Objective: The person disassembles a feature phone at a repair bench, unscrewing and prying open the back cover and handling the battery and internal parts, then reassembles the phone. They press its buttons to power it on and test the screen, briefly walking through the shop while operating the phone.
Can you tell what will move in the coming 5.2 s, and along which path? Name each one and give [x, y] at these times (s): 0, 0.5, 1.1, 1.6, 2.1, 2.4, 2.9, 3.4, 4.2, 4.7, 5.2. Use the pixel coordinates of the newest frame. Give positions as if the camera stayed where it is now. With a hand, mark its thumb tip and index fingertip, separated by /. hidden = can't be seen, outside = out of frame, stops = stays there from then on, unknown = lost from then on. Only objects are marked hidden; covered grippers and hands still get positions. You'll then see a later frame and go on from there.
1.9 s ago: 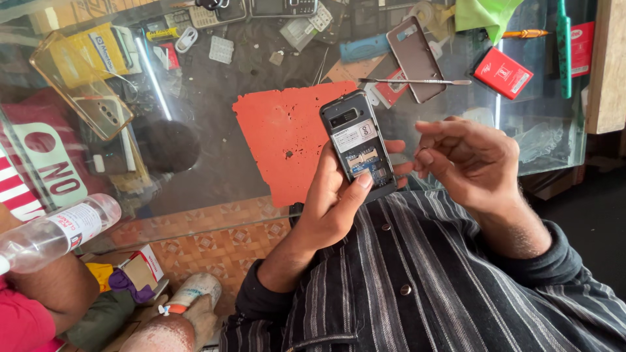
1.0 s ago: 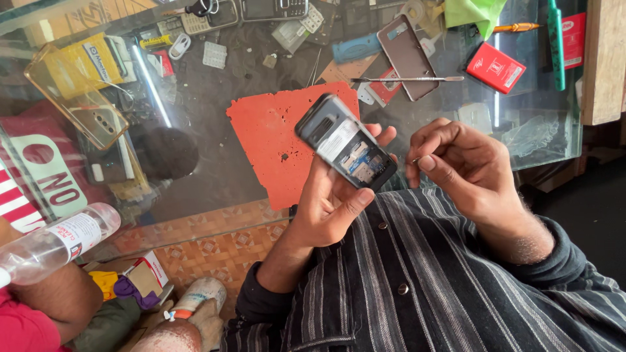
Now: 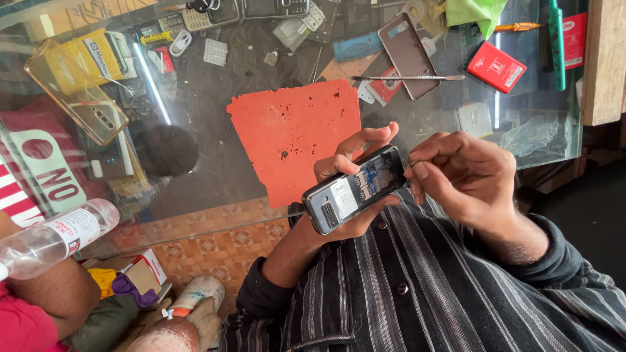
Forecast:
black feature phone: [355, 189] [417, 74] [449, 109] [399, 29] [411, 11] [386, 59] outside outside [325, 12] [172, 13] [179, 113]
small white SIM card: [410, 164] outside outside hidden hidden hidden hidden hidden hidden hidden hidden
red phone battery: [496, 66] [496, 66] [496, 66] [496, 66] [496, 66] [496, 66] [496, 66] [496, 66] [496, 66] outside [352, 20]
left hand: [408, 200]/[375, 165] [502, 18]/outside [557, 87]/[522, 6] outside outside [461, 10]/outside outside outside outside outside [46, 71]/[135, 80]
right hand: [425, 165]/[423, 158] outside [592, 5]/outside outside outside outside outside outside outside outside [287, 3]/outside

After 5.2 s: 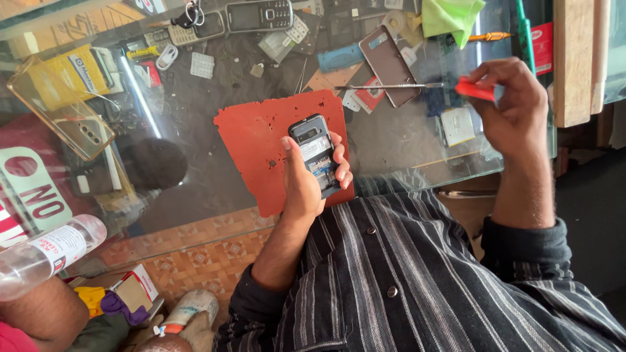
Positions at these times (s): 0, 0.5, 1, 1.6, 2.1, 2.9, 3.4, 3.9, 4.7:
black feature phone: [316, 156] [312, 147] [281, 89] [262, 43] [232, 89] [213, 77] [151, 82] stops
red phone battery: [475, 90] [356, 167] [296, 110] [272, 67] [237, 111] [227, 100] [183, 102] stops
metal pry tool: [391, 86] [391, 86] [391, 86] [391, 86] [391, 86] [406, 11] [341, 26] stops
phone back cover: [389, 66] [389, 66] [389, 66] [389, 66] [389, 66] [389, 66] [284, 1] outside outside
orange screwdriver: [489, 37] [489, 37] [489, 37] [489, 37] [489, 37] [489, 37] outside outside [233, 56]
left hand: [279, 141]/[334, 144] [270, 121]/[329, 117] [224, 50]/[294, 58] outside/[273, 3] [230, 69]/[223, 92] [216, 71]/[184, 38] [271, 34]/[266, 24] [276, 13]/[275, 13] [214, 85]/[196, 78]
right hand: [462, 92]/[481, 86] [361, 171]/[355, 142] [288, 86]/[281, 58] [239, 41]/outside outside outside outside outside [232, 75]/[235, 26]

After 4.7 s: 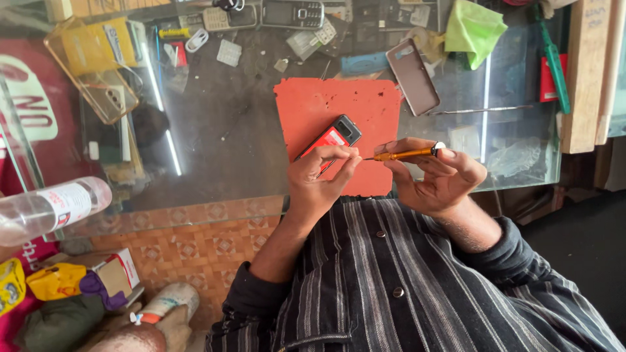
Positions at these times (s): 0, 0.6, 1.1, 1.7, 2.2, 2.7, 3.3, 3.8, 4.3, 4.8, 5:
black feature phone: [330, 144] [330, 144] [330, 144] [330, 144] [330, 144] [413, 142] [430, 128] [463, 124] [485, 111] [513, 74] [523, 68]
red phone battery: [326, 146] [326, 146] [326, 146] [326, 146] [326, 146] [407, 147] [424, 133] [461, 125] [484, 114] [517, 75] [528, 67]
orange screwdriver: [403, 154] [357, 170] [336, 200] [354, 209] [387, 179] [453, 114] [471, 94] [507, 77] [543, 60] [567, 20] [578, 12]
left hand: [357, 160]/[347, 154] [322, 174]/[317, 167] [313, 190]/[298, 188] [328, 187]/[315, 187] [357, 178]/[346, 174] [405, 133]/[427, 117] [423, 118]/[445, 101] [492, 128]/[488, 92] [516, 112]/[508, 79] [540, 76]/[541, 37] [547, 69]/[549, 32]
right hand: [393, 164]/[443, 153] [349, 178]/[390, 168] [331, 199]/[361, 202] [343, 200]/[374, 213] [380, 184]/[419, 183] [447, 120]/[477, 111] [465, 98]/[490, 86] [496, 97]/[529, 79] [518, 74]/[573, 45] [557, 27]/[606, 0] [568, 24]/outside

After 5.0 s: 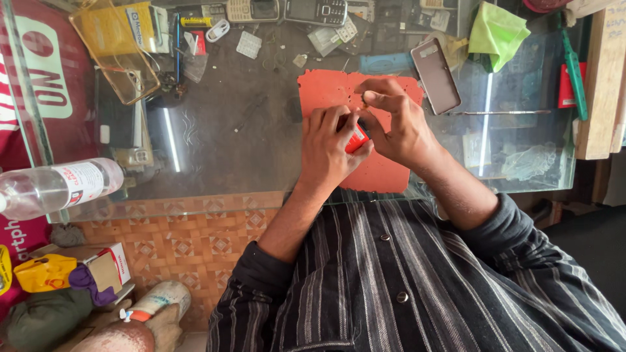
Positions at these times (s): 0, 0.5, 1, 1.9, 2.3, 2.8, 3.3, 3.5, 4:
black feature phone: [352, 140] [361, 104] [357, 54] [287, 70] [287, 70] [287, 70] [298, 93] [306, 103] [345, 118]
red phone battery: [355, 140] [367, 100] hidden hidden [276, 63] [276, 63] [291, 96] [299, 106] [339, 123]
orange screwdriver: [362, 106] [374, 66] outside outside [390, 32] [353, 50] [345, 81] [338, 96] [384, 109]
left hand: [368, 145]/[358, 115] [373, 109]/[366, 77] [386, 63]/[377, 15] [346, 41]/[342, 35] [302, 73]/[283, 61] [314, 78]/[291, 65] [310, 93]/[294, 85] [317, 102]/[302, 95] [354, 118]/[342, 110]
right hand: [361, 114]/[379, 96] [370, 62]/[390, 38] outside outside [381, 35]/[400, 18] [342, 61]/[373, 35] [340, 89]/[356, 70] [327, 110]/[343, 86] [370, 116]/[393, 92]

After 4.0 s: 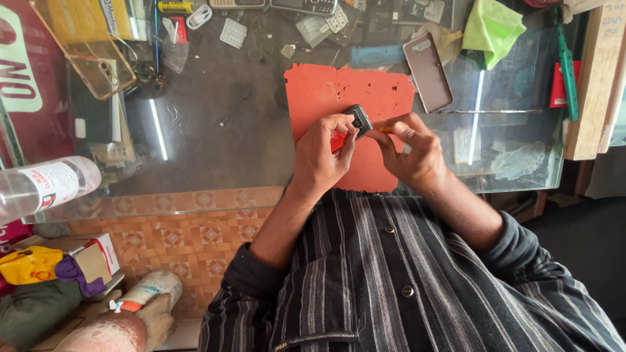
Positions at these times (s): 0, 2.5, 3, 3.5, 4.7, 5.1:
black feature phone: [343, 132] [392, 77] stops
red phone battery: [337, 140] [397, 76] stops
orange screwdriver: [387, 129] hidden hidden hidden [438, 81] [460, 87]
left hand: [353, 133]/[341, 127] [367, 94]/[357, 77] [381, 87]/[366, 66] [374, 85]/[357, 68] [375, 104]/[351, 100] [409, 103]/[388, 103]

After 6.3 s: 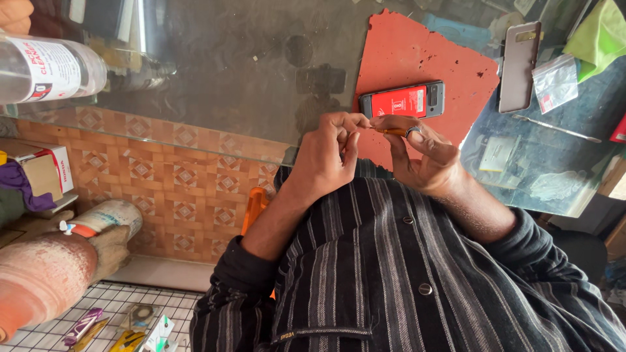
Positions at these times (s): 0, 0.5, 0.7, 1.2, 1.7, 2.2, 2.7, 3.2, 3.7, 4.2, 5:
black feature phone: [402, 103] [408, 100] [403, 106] [398, 124] [389, 142] [377, 163] [394, 164] [405, 163] [405, 163] [398, 173] [395, 187]
red phone battery: [399, 103] [404, 100] [399, 107] [395, 125] [386, 143] [375, 165] [393, 166] [407, 167] [407, 167] [397, 180] hidden
orange screwdriver: [396, 131] [392, 134] [375, 141] [376, 157] [365, 174] [486, 166] [599, 158] [353, 178] [455, 163] [403, 168] [378, 187]
green toothbrush: [582, 128] [582, 128] [582, 128] [582, 128] [582, 128] [582, 128] [580, 122] [333, 150] [192, 151] stops
left hand: [357, 134]/[347, 122] [369, 130]/[355, 110] [363, 131]/[354, 97] [360, 143]/[344, 118] [353, 158]/[334, 136] [342, 176]/[319, 158] [358, 174]/[344, 152] [327, 150]/[328, 129] [322, 147]/[299, 116] [376, 191]/[359, 151] [366, 203]/[346, 163]
right hand: [388, 135]/[406, 126] [375, 138]/[404, 139] [367, 145]/[384, 149] [367, 156]/[375, 158] [357, 171]/[357, 169] [352, 197]/[356, 192] [591, 158]/[602, 162] [369, 183]/[376, 165] [439, 165]/[483, 154] [387, 166]/[426, 175] [376, 186]/[385, 184]

